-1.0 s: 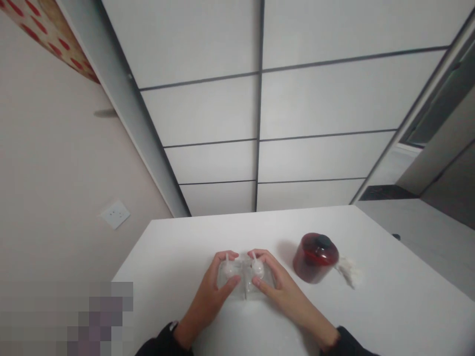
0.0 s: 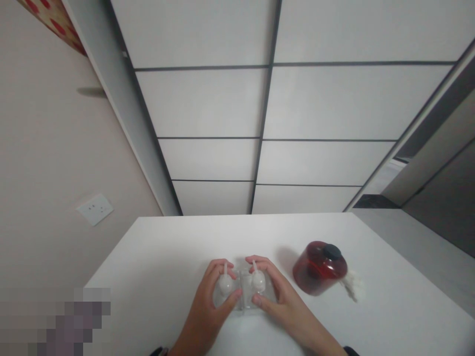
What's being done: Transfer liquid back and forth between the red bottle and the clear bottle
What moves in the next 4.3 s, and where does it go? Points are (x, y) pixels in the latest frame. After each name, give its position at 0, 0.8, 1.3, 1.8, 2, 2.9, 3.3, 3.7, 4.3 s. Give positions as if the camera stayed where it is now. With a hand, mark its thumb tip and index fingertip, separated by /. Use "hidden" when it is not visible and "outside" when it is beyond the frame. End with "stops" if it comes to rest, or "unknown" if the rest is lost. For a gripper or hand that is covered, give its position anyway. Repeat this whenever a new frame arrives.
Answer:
clear square bottle: (228, 294) (230, 294) (230, 293) (228, 291) (225, 286) (220, 279) stops
clear square bottle with pump: (256, 292) (257, 290) (257, 290) (254, 289) (248, 279) stops
red bottle: (319, 269) (319, 269) (319, 269) (319, 269) (319, 269) (298, 270) (282, 275) stops
black bottle cap: (332, 252) (332, 252) (332, 252) (332, 252) (332, 252) (311, 255) (288, 258) stops
white pump head: (226, 283) (225, 282) (226, 282) (220, 280) (217, 277) (212, 270) (211, 268) (212, 263) (215, 265)
crumpled white tissue: (354, 286) (354, 286) (354, 286) (354, 286) (354, 286) (354, 286) (348, 279) (343, 273) outside
left hand: (235, 288)/(233, 284) (246, 319)/(241, 270) (244, 313)/(241, 274) (243, 309)/(243, 270) (240, 301)/(238, 265) (236, 291)/(232, 260) (233, 289)/(231, 257) (237, 289)/(231, 258) (239, 293)/(233, 259)
right hand: (251, 297)/(248, 274) (249, 307)/(245, 268) (244, 321)/(241, 272) (240, 329)/(250, 252) (254, 320)/(266, 241) (324, 248)/(293, 246) (340, 257)/(306, 231) (354, 304)/(338, 276) outside

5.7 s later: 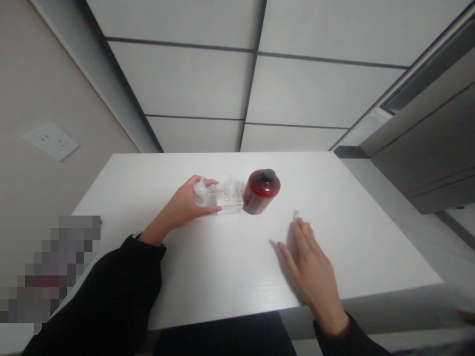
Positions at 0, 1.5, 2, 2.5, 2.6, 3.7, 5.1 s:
crumpled white tissue: (298, 217) (293, 211) (324, 184) (329, 189) stops
left hand: (223, 208)/(216, 186) (220, 203)/(216, 184) (218, 208)/(215, 185) (220, 205)/(210, 181) (217, 206)/(210, 181) (218, 210)/(212, 174) (285, 181)/(285, 183)
right hand: (274, 252)/(288, 224) (268, 250)/(288, 218) (306, 199)/(313, 188) (262, 199)/(257, 166) (256, 203)/(260, 168) (248, 213)/(247, 183) unknown

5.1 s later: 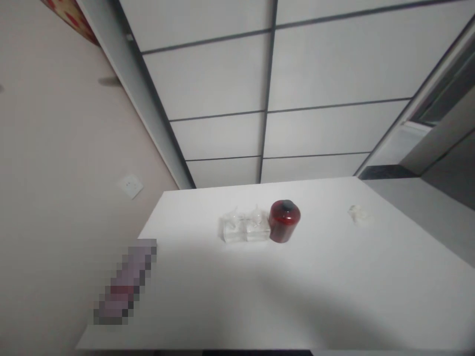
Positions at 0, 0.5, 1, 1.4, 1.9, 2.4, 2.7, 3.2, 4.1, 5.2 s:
clear square bottle: (234, 229) (234, 229) (234, 229) (234, 229) (234, 230) (234, 230) (234, 233) (236, 236) (236, 242) (236, 242)
clear square bottle with pump: (258, 227) (258, 227) (258, 227) (258, 227) (257, 225) (257, 225) (258, 228) (260, 232) (261, 239) (261, 239)
red bottle: (284, 222) (284, 222) (284, 222) (284, 222) (283, 221) (284, 223) (286, 225) (289, 230) stops
black bottle cap: (287, 206) (287, 206) (287, 206) (287, 206) (287, 207) (288, 209) (290, 211) (295, 216) stops
white pump head: (232, 219) (232, 219) (232, 219) (232, 219) (231, 220) (232, 221) (232, 224) (234, 228) (233, 238) (233, 238)
left hand: (306, 207)/(307, 209) (306, 207)/(304, 206) (156, 121)/(171, 122) (224, 196)/(231, 200) (233, 203)/(245, 212) (239, 211)/(246, 217) (241, 214)/(247, 220) (246, 217)/(251, 224) (244, 225)/(253, 229) (245, 225)/(254, 231)

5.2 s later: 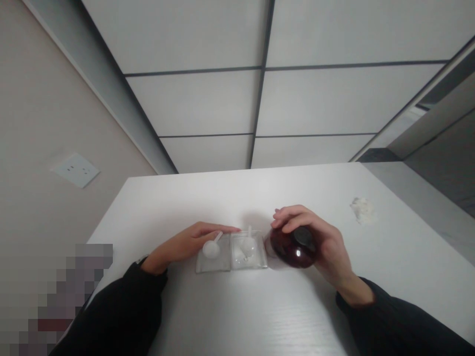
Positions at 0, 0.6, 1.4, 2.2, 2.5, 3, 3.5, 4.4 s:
black bottle cap: (303, 237) (303, 238) (304, 236) (312, 239) (316, 203) (279, 223) stops
white pump head: (212, 249) (212, 249) (212, 249) (212, 249) (212, 249) (212, 249) (209, 248) (203, 231)
left hand: (227, 233)/(240, 234) (227, 233)/(239, 233) (225, 233)/(239, 234) (225, 233)/(239, 234) (225, 233)/(238, 234) (219, 226)/(234, 229) (212, 268)/(219, 251) (203, 247)/(213, 228)
right hand: (315, 245)/(283, 234) (300, 249)/(289, 233) (299, 250)/(282, 233) (317, 242)/(286, 235) (319, 193)/(302, 207) (269, 215)/(279, 223) (278, 206)/(275, 216) (277, 209)/(273, 217)

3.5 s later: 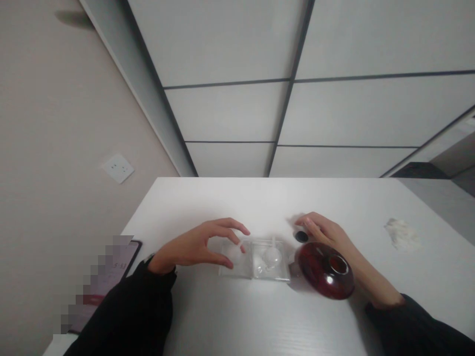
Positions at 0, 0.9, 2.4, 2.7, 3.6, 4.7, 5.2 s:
white pump head: (232, 252) (230, 235) (227, 239) (226, 241) (228, 245) stops
left hand: (238, 273)/(243, 256) (234, 251)/(240, 233) (231, 257)/(233, 239) (229, 261)/(236, 211) (228, 265)/(238, 212) stops

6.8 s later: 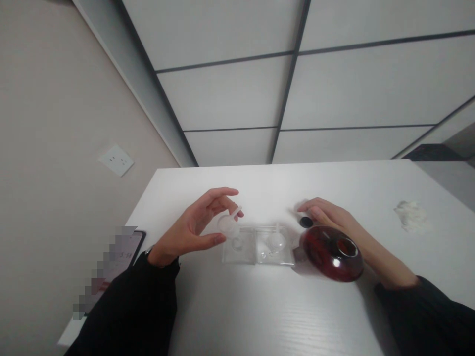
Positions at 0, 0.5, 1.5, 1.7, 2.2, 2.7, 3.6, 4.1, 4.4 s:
white pump head: (227, 225) (228, 224) (224, 213) (223, 212) (221, 212) (227, 222) (218, 193) (217, 201) (218, 203)
left hand: (230, 242)/(237, 194) (230, 241)/(237, 192) (228, 229)/(233, 186) (228, 227)/(233, 186) (226, 228)/(233, 185) (230, 235)/(238, 191) (222, 196)/(223, 182) (227, 204)/(226, 197) (226, 205)/(227, 199)

